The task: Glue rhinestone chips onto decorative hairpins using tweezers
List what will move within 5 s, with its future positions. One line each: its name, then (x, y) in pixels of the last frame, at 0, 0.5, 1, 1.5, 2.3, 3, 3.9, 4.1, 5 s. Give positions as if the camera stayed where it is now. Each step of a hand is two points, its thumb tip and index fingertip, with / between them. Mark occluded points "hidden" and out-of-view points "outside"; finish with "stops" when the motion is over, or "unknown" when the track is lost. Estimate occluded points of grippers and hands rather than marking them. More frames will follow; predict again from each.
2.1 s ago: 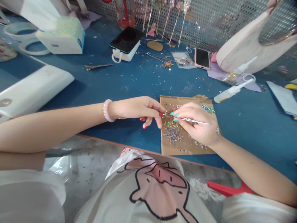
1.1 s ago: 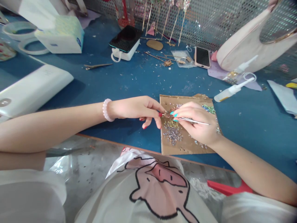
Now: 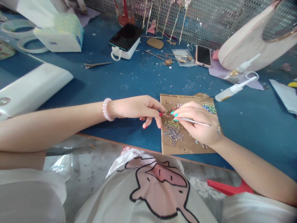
gold ornamental hairpin: (168, 114) (168, 114) (168, 114) (168, 114) (173, 91) (174, 94) (174, 95) (174, 95) (174, 107)
left hand: (161, 118)/(168, 121) (161, 118)/(169, 120) (161, 118)/(169, 120) (160, 118)/(169, 120) (161, 100)/(168, 99) (164, 101)/(169, 104) (164, 101)/(167, 109) (164, 103)/(166, 111) (165, 112)/(174, 110)
right hand: (177, 119)/(175, 119) (177, 120)/(175, 119) (177, 119)/(175, 119) (177, 120)/(174, 120) (178, 121)/(178, 121) (177, 122)/(176, 121) (176, 123)/(176, 123) (176, 123)/(176, 123) (182, 119)/(182, 117)

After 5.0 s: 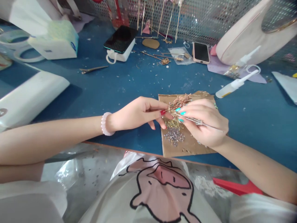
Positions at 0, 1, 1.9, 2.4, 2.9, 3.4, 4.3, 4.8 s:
metal tweezers: (195, 121) (196, 122) (195, 124) (195, 124) (196, 125) (193, 127) (192, 127) (192, 130)
right hand: (182, 119)/(181, 117) (180, 119)/(180, 119) (180, 120)/(180, 119) (180, 120)/(180, 118) (180, 121)/(180, 121) (177, 124)/(177, 123) (178, 123)/(178, 122) (181, 124)/(177, 125)

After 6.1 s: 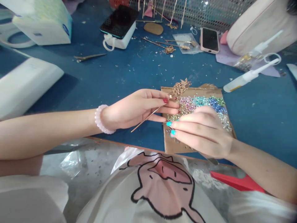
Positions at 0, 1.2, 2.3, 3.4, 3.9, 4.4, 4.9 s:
metal tweezers: (171, 129) (172, 133) (203, 128) (197, 120) (195, 120) stops
gold ornamental hairpin: (176, 92) (177, 93) (178, 92) (177, 101) stops
left hand: (167, 102)/(177, 101) (168, 102)/(177, 102) (167, 100)/(173, 100) (163, 107)/(171, 105) (163, 107)/(171, 107) stops
right hand: (177, 135)/(173, 135) (179, 138)/(175, 139) (183, 127)/(184, 126) (182, 124)/(182, 122) (181, 123)/(181, 122) (181, 124)/(180, 123) (182, 121)/(181, 120)

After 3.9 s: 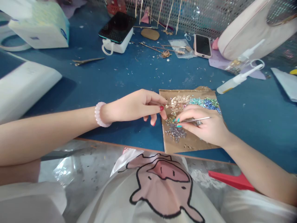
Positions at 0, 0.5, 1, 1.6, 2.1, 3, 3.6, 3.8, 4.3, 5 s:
metal tweezers: (192, 120) (192, 120) (192, 119) (192, 118) (192, 119) (192, 116) (192, 116) (192, 116) (194, 118) (202, 124)
gold ornamental hairpin: (174, 103) (174, 103) (174, 103) (175, 103) (175, 103) (175, 103) (174, 103) (174, 103) (173, 104) (171, 115)
left hand: (162, 109)/(169, 108) (162, 109)/(170, 110) (162, 109)/(170, 110) (162, 109)/(170, 111) (162, 109)/(170, 112) (161, 110)/(170, 112) (162, 109)/(169, 112) (162, 109)/(170, 112) (161, 110)/(169, 110) (165, 121)/(173, 122)

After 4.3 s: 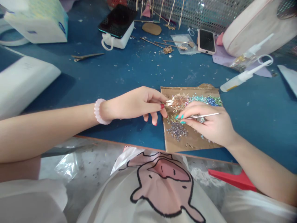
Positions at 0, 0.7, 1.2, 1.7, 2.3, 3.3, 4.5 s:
metal tweezers: (197, 116) (206, 123) (204, 125) (204, 126) (203, 126) (203, 125) (223, 115)
gold ornamental hairpin: (174, 102) (173, 114) (173, 115) (173, 115) (173, 115) (173, 115) (187, 96)
left hand: (163, 108)/(171, 108) (166, 119)/(175, 121) (167, 119)/(175, 122) (167, 118)/(175, 121) (166, 119)/(176, 122) (166, 119)/(176, 122) (175, 102)/(181, 108)
right hand: (182, 120)/(182, 120) (185, 121)/(185, 121) (184, 123)/(184, 123) (185, 123)/(184, 123) (184, 123)/(184, 124) (184, 123)/(183, 124) (207, 120)/(207, 119)

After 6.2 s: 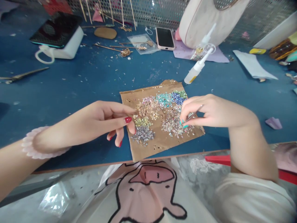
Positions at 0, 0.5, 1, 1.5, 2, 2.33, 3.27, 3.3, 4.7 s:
left hand: (132, 121)/(140, 119) (133, 121)/(140, 119) (133, 122)/(137, 126) (133, 122)/(139, 123) (133, 122)/(141, 121) (132, 122)/(141, 120) (133, 123)/(143, 119) (133, 123)/(143, 119) (133, 121)/(148, 110)
right hand: (184, 124)/(184, 123) (183, 128)/(184, 127) (186, 129)/(186, 129) (186, 124)/(185, 125) (188, 125)/(188, 125) (188, 123)/(188, 124) (191, 123)/(189, 123) (191, 122)/(189, 123) unknown

